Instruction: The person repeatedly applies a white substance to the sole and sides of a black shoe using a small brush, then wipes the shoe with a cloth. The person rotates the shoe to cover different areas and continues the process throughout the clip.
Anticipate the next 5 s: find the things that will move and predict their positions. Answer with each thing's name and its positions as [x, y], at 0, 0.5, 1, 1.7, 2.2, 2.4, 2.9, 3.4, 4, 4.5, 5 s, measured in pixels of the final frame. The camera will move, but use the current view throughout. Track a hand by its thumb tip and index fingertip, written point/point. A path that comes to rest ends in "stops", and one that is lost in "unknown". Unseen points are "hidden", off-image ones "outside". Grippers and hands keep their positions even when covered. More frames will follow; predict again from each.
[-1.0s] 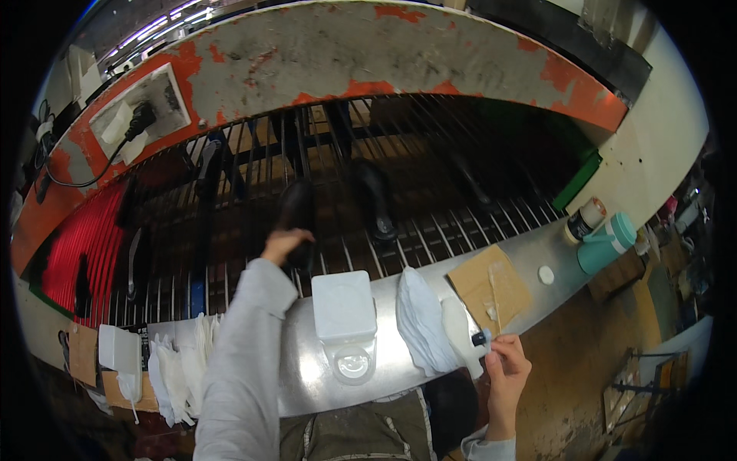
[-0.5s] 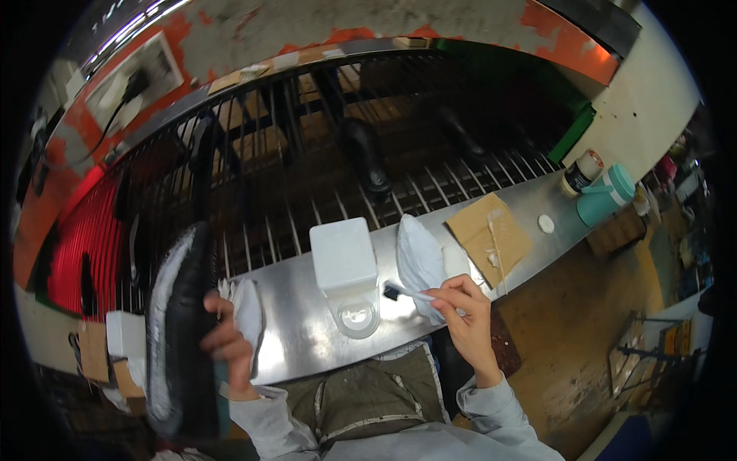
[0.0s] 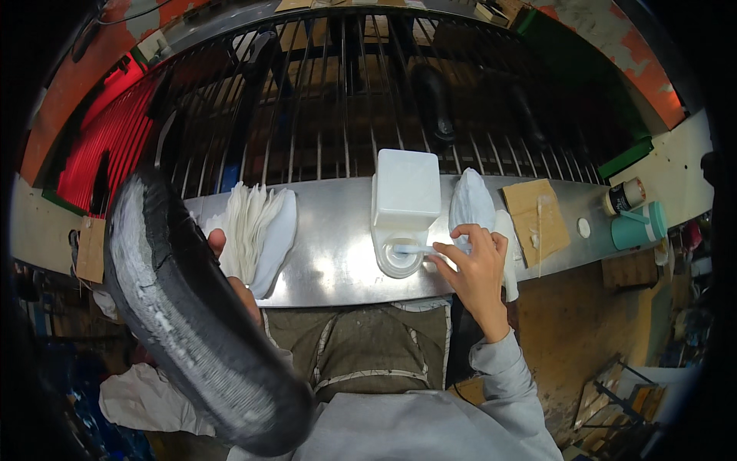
black leather shoe: [196, 317] [219, 304] [314, 291] [258, 319] [190, 342] [177, 339] [278, 274] [318, 279] [344, 294] [329, 288] [319, 296]
small pale blue brush: [426, 250] [436, 256] [383, 290] [433, 255] [429, 248] [436, 260] [424, 307] [392, 265] [407, 175] [422, 303] [429, 304]
left hand: [158, 337]/[205, 236] [166, 315]/[217, 227] [237, 325]/[283, 248] [186, 287]/[252, 216] [151, 379]/[220, 264] [137, 378]/[184, 249] [296, 369]/[286, 261] [357, 408]/[327, 264] [376, 421]/[332, 281] [372, 428]/[295, 248] [365, 439]/[280, 232]
right hand: [438, 260]/[442, 248] [452, 259]/[455, 252] [394, 273]/[394, 238] [451, 265]/[450, 254] [440, 259]/[444, 246] [450, 265]/[456, 256] [410, 325]/[423, 283] [373, 291]/[390, 239] [407, 215]/[429, 168] [402, 319]/[421, 252] [411, 322]/[423, 253]

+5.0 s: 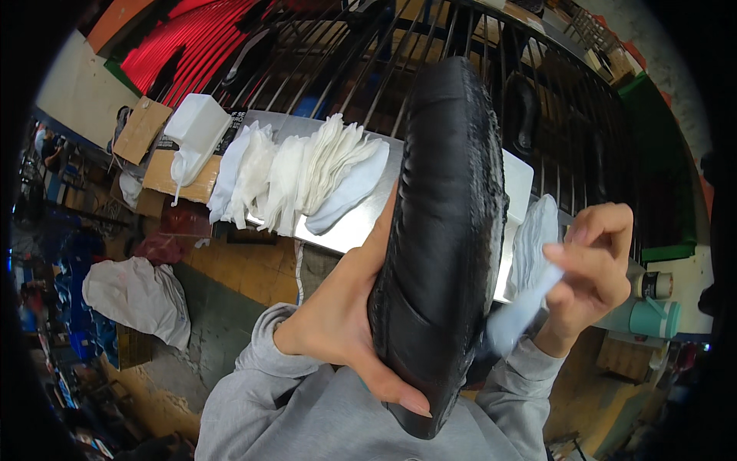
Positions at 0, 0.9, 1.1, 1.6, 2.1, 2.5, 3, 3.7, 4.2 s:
black leather shoe: [442, 248] [420, 240] [401, 238] [357, 223] [390, 223] [349, 216] [357, 234] [379, 293] [375, 300]
small pale blue brush: [539, 290] [511, 324] [503, 336] [527, 314] [509, 251] [526, 321] [512, 306] [454, 274] [422, 259]
left hand: [414, 412]/[416, 171] [405, 408]/[428, 197] [392, 402]/[418, 199] [361, 308]/[355, 171] [408, 349]/[382, 177] [354, 306]/[339, 166] [329, 258]/[345, 176] [346, 221]/[409, 221] [345, 221]/[414, 224]
right hand: [516, 302]/[550, 244] [496, 331]/[523, 284] [486, 354]/[507, 312] [500, 337]/[516, 292] [483, 269]/[517, 218] [494, 340]/[518, 292] [487, 326]/[509, 275] [438, 303]/[440, 246] [416, 282]/[413, 227]

